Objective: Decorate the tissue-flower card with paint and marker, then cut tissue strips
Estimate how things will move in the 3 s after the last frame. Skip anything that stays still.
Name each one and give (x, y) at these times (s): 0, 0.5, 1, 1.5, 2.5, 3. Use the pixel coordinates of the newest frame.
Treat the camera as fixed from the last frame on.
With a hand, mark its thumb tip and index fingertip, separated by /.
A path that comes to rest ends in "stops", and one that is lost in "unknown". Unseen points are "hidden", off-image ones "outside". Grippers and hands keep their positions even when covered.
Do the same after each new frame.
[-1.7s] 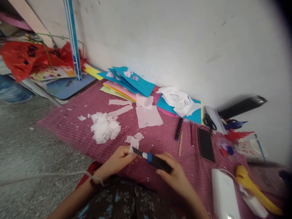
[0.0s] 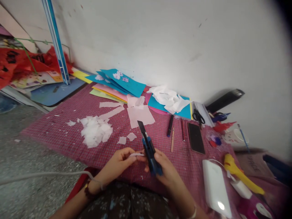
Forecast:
black and blue utility knife: (148, 149) (143, 154) (143, 153) (141, 153) (144, 153) (149, 149)
pale pink tissue strip: (136, 155) (124, 152) (125, 152) (126, 150) (130, 148) (128, 143)
left hand: (120, 157)/(121, 156) (112, 144)/(113, 146) (112, 150)/(114, 146) (114, 142)/(111, 146) (116, 152)/(116, 137) (113, 146)/(113, 135)
right hand: (136, 151)/(126, 150) (133, 164)/(129, 152) (134, 163)/(129, 151) (133, 161)/(128, 150) (136, 161)/(132, 151) (140, 158)/(137, 149)

